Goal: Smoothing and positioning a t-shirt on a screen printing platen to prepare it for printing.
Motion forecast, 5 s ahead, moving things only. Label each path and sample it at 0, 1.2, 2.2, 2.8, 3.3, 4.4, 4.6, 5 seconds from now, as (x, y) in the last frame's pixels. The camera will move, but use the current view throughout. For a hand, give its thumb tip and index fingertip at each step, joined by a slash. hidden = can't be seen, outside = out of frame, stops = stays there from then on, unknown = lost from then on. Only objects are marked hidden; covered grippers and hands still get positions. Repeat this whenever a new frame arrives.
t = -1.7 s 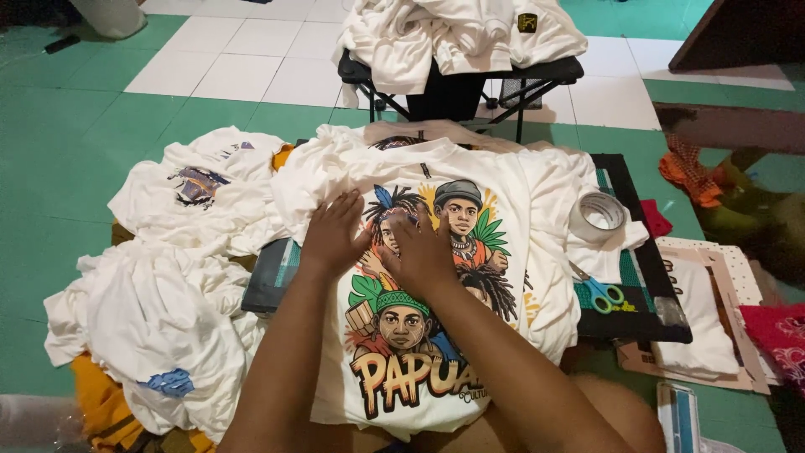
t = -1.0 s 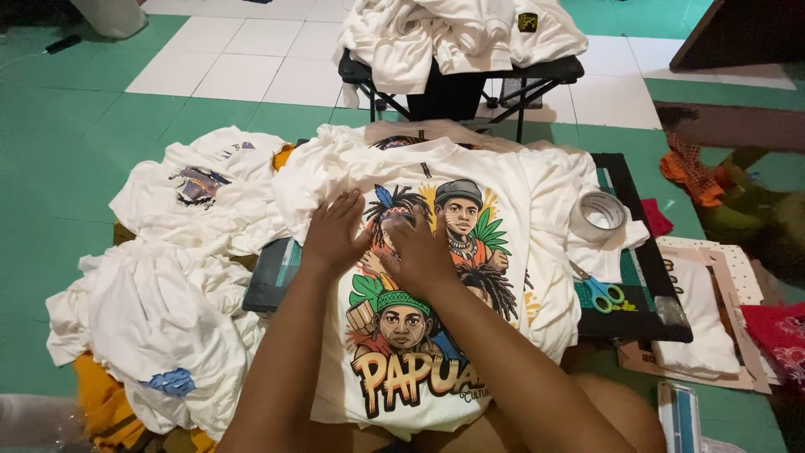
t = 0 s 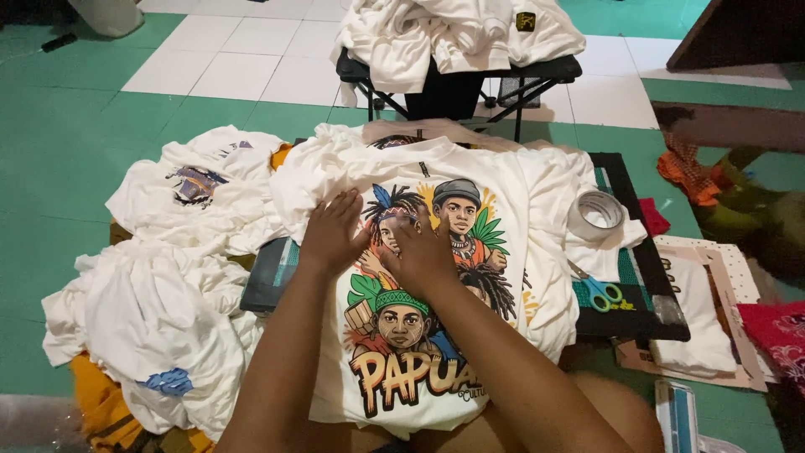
small piece of clear tape: (404, 219) (404, 210) (405, 212) (406, 208) (407, 215) (416, 215) (416, 208) (420, 222)
right hand: (377, 247)/(392, 224) (378, 241)/(391, 212) (379, 247)/(392, 221) (380, 247)/(394, 209) (382, 256)/(393, 214) (386, 259)/(401, 217) (386, 257)/(402, 211) (390, 259)/(401, 223)

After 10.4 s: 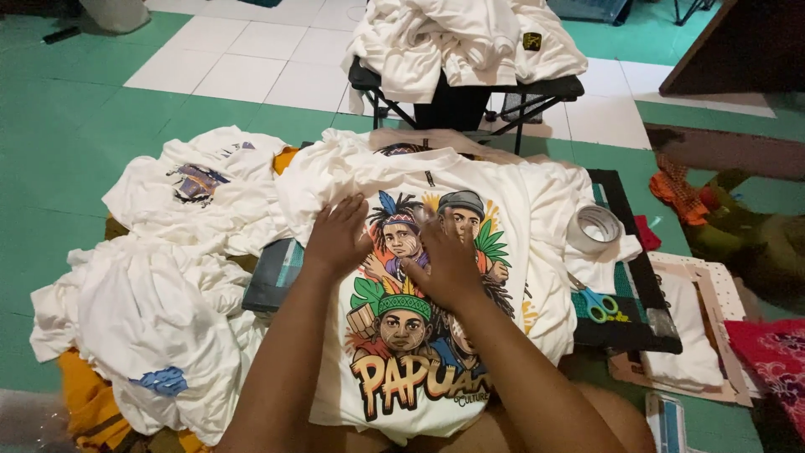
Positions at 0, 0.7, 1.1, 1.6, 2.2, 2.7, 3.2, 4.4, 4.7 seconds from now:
right hand: (401, 261)/(414, 213) (399, 261)/(411, 226) (397, 261)/(416, 217) (398, 260)/(410, 230) (399, 260)/(409, 230) (403, 256)/(417, 214) (399, 260)/(409, 228) (402, 255)/(411, 233) (412, 253)/(421, 213)

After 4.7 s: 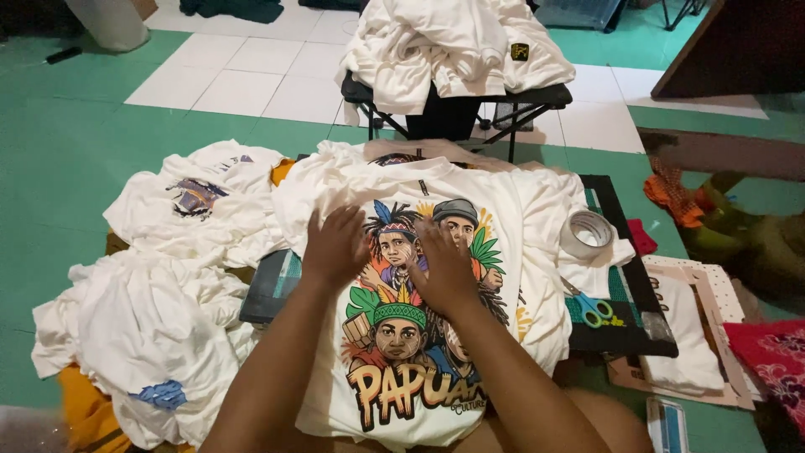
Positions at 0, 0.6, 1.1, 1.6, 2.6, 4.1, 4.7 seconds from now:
small piece of clear tape: (425, 226) (428, 229) (418, 244) (420, 242) (423, 243) stops
left hand: (365, 243)/(365, 214) (417, 246)/(412, 228) (412, 269)/(407, 223) stops
right hand: (408, 263)/(416, 223) (422, 263)/(421, 225) (407, 262)/(407, 247) (403, 267)/(410, 248) stops

